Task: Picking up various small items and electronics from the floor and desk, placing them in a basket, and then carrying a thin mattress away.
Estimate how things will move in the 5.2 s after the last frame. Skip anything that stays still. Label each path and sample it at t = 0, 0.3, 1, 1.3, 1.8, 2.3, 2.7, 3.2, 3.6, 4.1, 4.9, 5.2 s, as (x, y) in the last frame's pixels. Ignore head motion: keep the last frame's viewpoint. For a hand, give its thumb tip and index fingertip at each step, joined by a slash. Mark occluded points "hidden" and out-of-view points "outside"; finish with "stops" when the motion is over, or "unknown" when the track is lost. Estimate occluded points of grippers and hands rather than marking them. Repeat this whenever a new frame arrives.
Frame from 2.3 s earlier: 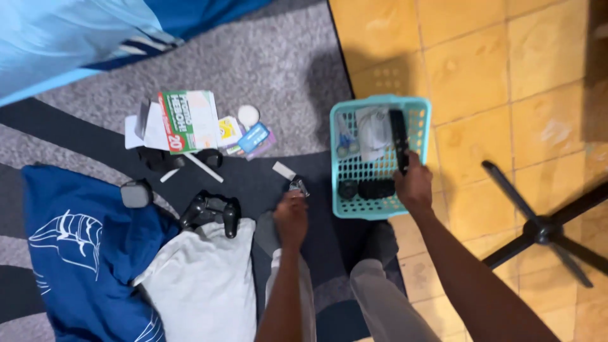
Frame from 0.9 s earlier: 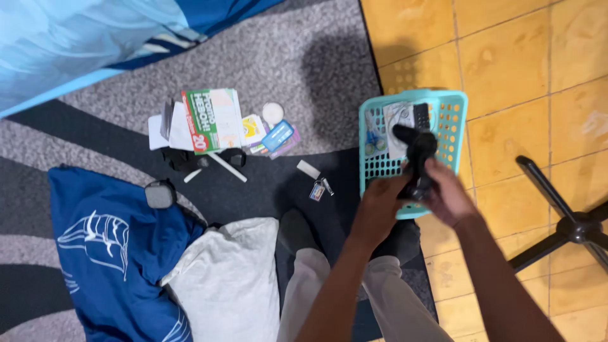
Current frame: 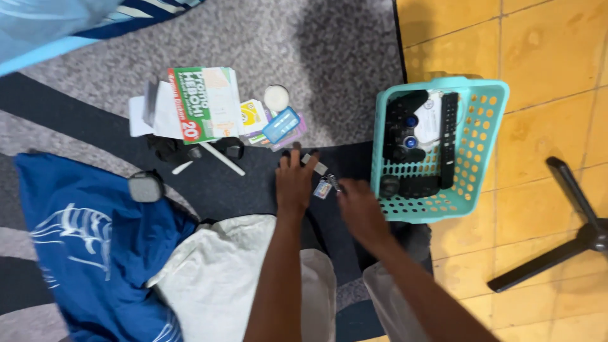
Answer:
keychain with tag: (326, 186) (327, 189) (315, 189) (312, 186) (438, 181) (477, 147) (451, 153) (451, 153) (451, 153) hidden hidden hidden
small white flat stick: (316, 164) (316, 169) (282, 182) (291, 182) (437, 198) hidden hidden hidden hidden hidden hidden hidden
blue plastic case: (281, 124) (281, 124) (281, 124) (281, 124) (281, 124) (281, 124) (281, 124) (301, 152) (424, 180) (447, 153) (435, 149) (435, 149)
round white jar: (275, 98) (275, 98) (275, 98) (275, 98) (275, 98) (275, 98) (275, 98) (275, 98) (275, 98) (293, 124) (390, 185) (444, 175)
left hand: (306, 172)/(319, 151) (307, 170)/(312, 162) (288, 188)/(287, 189) (296, 189)/(294, 189) (407, 192)/(403, 187) (377, 177)/(377, 169) (289, 165)/(277, 147) (312, 162)/(292, 142) (400, 200)/(382, 172) (295, 150)/(277, 123) (386, 188)/(400, 180) (368, 168)/(372, 167)
right hand: (342, 194)/(345, 182) (336, 188)/(344, 175) (324, 190)/(329, 181) (323, 182)/(331, 181) (440, 185)/(440, 187) (467, 153)/(469, 143) (441, 184)/(440, 176) (380, 179)/(378, 168) (425, 180)/(427, 168) (446, 177)/(449, 170) (385, 207)/(402, 167) (429, 185)/(451, 165)

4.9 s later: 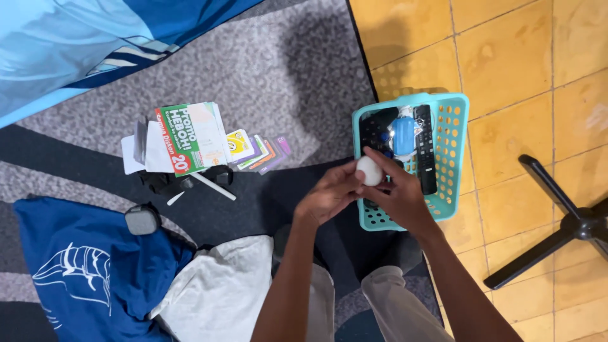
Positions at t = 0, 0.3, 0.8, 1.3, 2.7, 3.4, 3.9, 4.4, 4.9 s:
round white jar: (369, 171) (427, 158) (526, 129) stops
stack of colorful UNO cards: (254, 150) (254, 150) (254, 150) (224, 136) (411, 221) (530, 243) (485, 186) (462, 173) (443, 193)
left hand: (359, 172)/(374, 163) (346, 157)/(350, 157) (250, 150)/(217, 133) (214, 154)/(206, 137) (379, 209)/(381, 204) (439, 215)/(451, 212) (369, 208)/(373, 201) (364, 198)/(369, 194) (321, 197)/(319, 197)
right hand: (361, 190)/(372, 150) (406, 167)/(425, 146) (408, 149)/(422, 137) (246, 146)/(288, 118) (393, 209)/(398, 186) (476, 224)/(492, 200) (450, 178)/(466, 177) (437, 169)/(457, 169) (460, 177)/(476, 169)

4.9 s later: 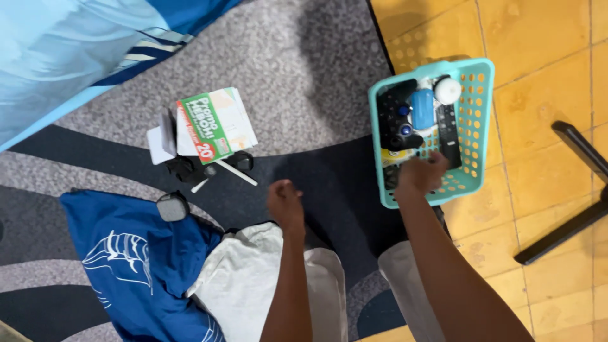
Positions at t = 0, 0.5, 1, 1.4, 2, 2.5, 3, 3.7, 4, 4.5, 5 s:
green and red promo flyer: (204, 127) (209, 124) (309, 162) (422, 161) (436, 155) (435, 189) stops
pale patterned folded paper: (235, 118) (235, 118) (235, 118) (235, 118) (238, 134) (287, 139) (436, 156) (427, 146) stops
folded white paper: (161, 141) (161, 141) (161, 141) (161, 141) (161, 141) (161, 141) (161, 141) (160, 169) (229, 162) (275, 166) (289, 174)
small black case: (242, 161) (242, 161) (242, 161) (242, 161) (242, 161) (242, 161) (242, 161) (242, 161) (277, 192) (335, 194) (349, 214)
black fabric pouch: (187, 170) (187, 170) (187, 170) (187, 170) (187, 170) (187, 170) (187, 170) (202, 196) (225, 192) (300, 193) (308, 202)
few yellow UNO cards: hidden hidden (216, 165) (216, 165) (216, 165) (216, 165) (216, 165) (216, 165) (278, 172) (339, 175) (339, 175)
white stylus pens: (237, 173) (237, 173) (237, 173) (237, 173) (237, 173) (237, 173) (237, 173) (237, 173) (267, 206) (326, 232) (326, 232)
left hand: (287, 181)/(287, 182) (205, 150)/(175, 150) (296, 192)/(300, 196) (258, 172)/(259, 173) (245, 155)/(211, 143) (285, 159)/(282, 159) (302, 171)/(292, 169) (204, 175)/(163, 162) (266, 173)/(235, 155) (299, 183)/(278, 163) (308, 221)/(301, 211)
right hand: (417, 160)/(431, 151) (378, 152)/(387, 143) (332, 182)/(330, 170) (430, 169)/(438, 163) (414, 168)/(427, 152) (369, 172)/(377, 158) (444, 165)/(448, 155) (347, 172)/(350, 161) (328, 176)/(330, 165) (343, 210)/(343, 185) (344, 219)/(356, 208)

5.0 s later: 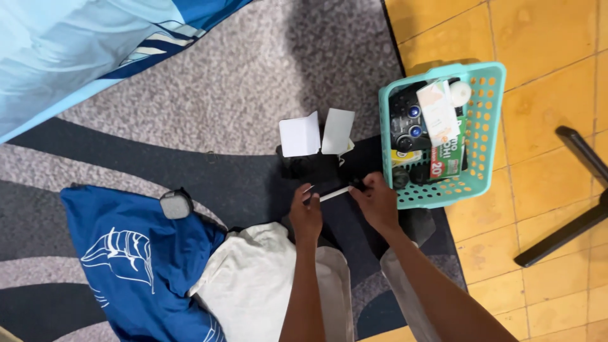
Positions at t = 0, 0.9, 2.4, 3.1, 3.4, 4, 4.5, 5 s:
folded white paper: (300, 135) (300, 135) (305, 145) (328, 149) (397, 159) (459, 103) (472, 102) (472, 102)
small black case: (360, 184) (429, 180) (465, 111) (479, 98) (479, 98) hidden hidden hidden
black fabric pouch: (312, 166) (312, 166) (312, 166) (312, 166) (312, 166) (312, 158) (308, 163) (319, 190)
left hand: (318, 193)/(310, 184) (415, 191)/(413, 170) (325, 170)/(297, 155) (333, 167)/(335, 162) (391, 177)/(392, 177) (312, 166)/(271, 163) (308, 171)/(286, 174) (327, 201)/(314, 194)
right hand: (354, 190)/(366, 179) (422, 194)/(439, 177) (466, 117)/(471, 117) (385, 168)/(381, 156) (414, 159)/(412, 143) (471, 116)/(507, 99) (321, 163)/(323, 146) (356, 197)/(356, 174)

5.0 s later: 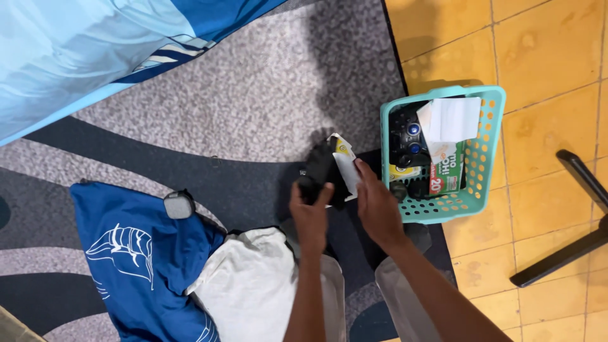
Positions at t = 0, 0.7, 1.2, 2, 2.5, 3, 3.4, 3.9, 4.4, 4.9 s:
black fabric pouch: (323, 173) (492, 156) (468, 125) (459, 120) stops
short white USB cable: hidden (400, 115) (400, 115) (388, 109) (462, 161) (472, 134) stops
few yellow UNO cards: (341, 147) (341, 147) (341, 147) (341, 147) (341, 147) (353, 139) (325, 119) (308, 137) (322, 141) (394, 151)
white stylus pens: (349, 191) (349, 191) (349, 191) (349, 191) (349, 191) (349, 191) (344, 178) (337, 184) (332, 178) (435, 180)
left hand: (329, 186)/(317, 178) (431, 197)/(420, 176) (354, 140)/(357, 111) (384, 137)/(394, 125) (371, 155)/(359, 136) (347, 152)/(334, 126) (330, 132)/(320, 134) (300, 155)/(305, 130) (310, 153)/(319, 131) (399, 159)/(394, 144)
right hand: (358, 185)/(360, 162) (487, 164)/(491, 153) (468, 133)/(493, 121) (461, 148)/(464, 141) (491, 150)/(485, 147) (388, 191)/(386, 180) (357, 184)/(347, 172) (354, 186)/(352, 180) (349, 190)/(348, 185) (430, 193)/(430, 195)

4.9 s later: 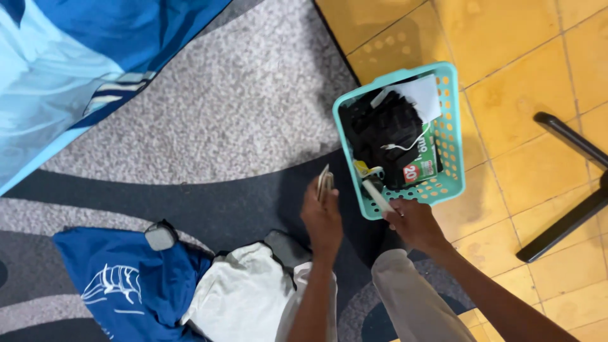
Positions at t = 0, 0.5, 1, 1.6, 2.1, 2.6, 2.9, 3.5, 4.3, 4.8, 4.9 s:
few yellow UNO cards: (324, 182) (334, 168) (338, 167) (338, 169) (369, 177) (384, 174) (361, 160) (374, 164) stops
white stylus pens: (378, 198) (373, 158) (370, 151) hidden hidden hidden hidden hidden hidden hidden hidden
left hand: (332, 189)/(323, 174) (346, 170)/(334, 157) (349, 171)/(338, 157) (354, 170)/(344, 160) (385, 181)/(378, 171) (378, 183)/(372, 179) (357, 183)/(356, 176) (392, 169)/(382, 157) (378, 194)/(365, 179) (302, 203)/(303, 202) (260, 213)/(260, 213)
right hand: (384, 209)/(387, 209) (373, 171)/(373, 166) (373, 167)/(375, 160) (371, 164)/(366, 149) (388, 172)/(380, 166) (396, 170)/(391, 168) (385, 160)/(384, 156) (406, 171)/(403, 169) (440, 191)/(458, 189) (421, 202)/(438, 202) (387, 203)/(413, 200)

